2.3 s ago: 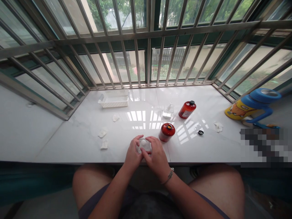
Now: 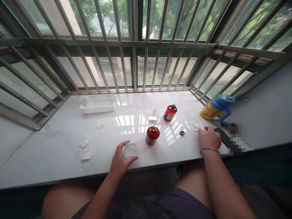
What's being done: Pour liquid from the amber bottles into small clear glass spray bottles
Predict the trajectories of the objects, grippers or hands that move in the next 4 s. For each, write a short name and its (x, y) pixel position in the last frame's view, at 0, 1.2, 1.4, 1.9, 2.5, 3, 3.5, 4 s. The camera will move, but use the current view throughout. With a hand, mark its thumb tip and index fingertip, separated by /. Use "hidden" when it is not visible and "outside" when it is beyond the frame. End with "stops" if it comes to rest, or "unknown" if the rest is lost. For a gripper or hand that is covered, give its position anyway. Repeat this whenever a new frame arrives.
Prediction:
square clear glass bottle: (130, 150) (133, 152) (138, 152) (160, 149) (174, 143) (164, 144) (156, 148) (155, 146)
amber bottle with label: (152, 135) (152, 135) (152, 135) (152, 135) (154, 137) (141, 151) (141, 152) (141, 153)
left hand: (135, 155)/(127, 143) (136, 158)/(128, 142) (142, 161)/(132, 142) (161, 159)/(150, 138) (155, 146)/(155, 128) (149, 161)/(140, 141) (146, 161)/(142, 141) (148, 161)/(142, 142)
right hand: (200, 130)/(205, 128) (155, 157)/(154, 148) (141, 167)/(147, 147) (150, 156)/(165, 141) (165, 148)/(180, 135) (158, 150)/(169, 136) (156, 152)/(158, 139) (158, 150)/(156, 138)

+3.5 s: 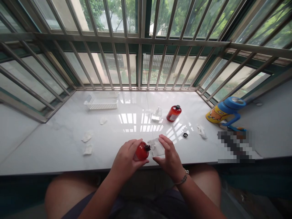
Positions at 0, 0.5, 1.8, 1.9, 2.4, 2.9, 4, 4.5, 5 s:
right hand: (157, 153)/(160, 139) (159, 151)/(158, 139) (160, 149)/(153, 137) (161, 149)/(153, 137) (161, 149)/(152, 137) (161, 148)/(151, 138) stops

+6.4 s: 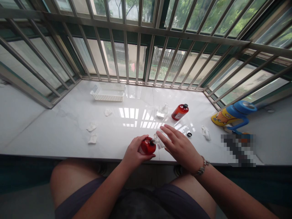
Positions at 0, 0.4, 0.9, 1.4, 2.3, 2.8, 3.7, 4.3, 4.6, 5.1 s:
right hand: (168, 141)/(157, 133) (168, 140)/(157, 133) (167, 140)/(156, 133) (166, 139)/(156, 133) (166, 139)/(155, 133) (165, 139)/(155, 133) (164, 138)/(154, 133) stops

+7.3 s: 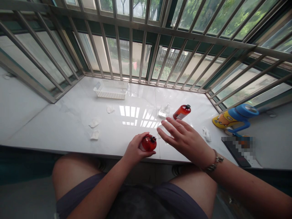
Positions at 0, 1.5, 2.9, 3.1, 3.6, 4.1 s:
amber bottle with label: (148, 144) (149, 143) (147, 142) (141, 138) (134, 132) (135, 133)
left hand: (154, 153)/(149, 134) (155, 153)/(149, 133) (153, 151)/(147, 133) (148, 145)/(140, 130) (142, 137)/(130, 124) (156, 159)/(162, 148)
right hand: (169, 136)/(158, 131) (170, 134)/(159, 130) (163, 143)/(164, 128) (158, 146)/(166, 133) (165, 145)/(172, 134) (188, 135)/(191, 134)

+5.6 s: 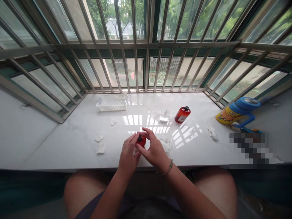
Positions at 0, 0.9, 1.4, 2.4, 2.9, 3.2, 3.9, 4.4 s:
square clear glass bottle: (166, 144) (166, 144) (166, 144) (174, 154) (181, 157) (170, 151) (154, 150) (153, 150)
white spray pump cap: (214, 136) (214, 136) (214, 136) (214, 136) (214, 136) (214, 136) (215, 139) (220, 135)
amber bottle with label: (140, 142) (139, 143) (139, 143) (169, 127) (191, 126) stops
black screw cap: (139, 138) (139, 138) (139, 138) (171, 121) (195, 121) stops
left hand: (139, 147)/(138, 135) (139, 146)/(137, 135) (141, 146)/(138, 135) (176, 133)/(172, 121) (199, 133)/(195, 119) (182, 130)/(179, 122) (157, 154)/(155, 140) (157, 154)/(153, 139)
right hand: (139, 145)/(142, 130) (141, 147)/(148, 133) (142, 148)/(147, 133) (173, 160)/(178, 144) (180, 164)/(187, 149) (167, 156)/(171, 141) (213, 138)/(214, 137) (219, 135)/(223, 134)

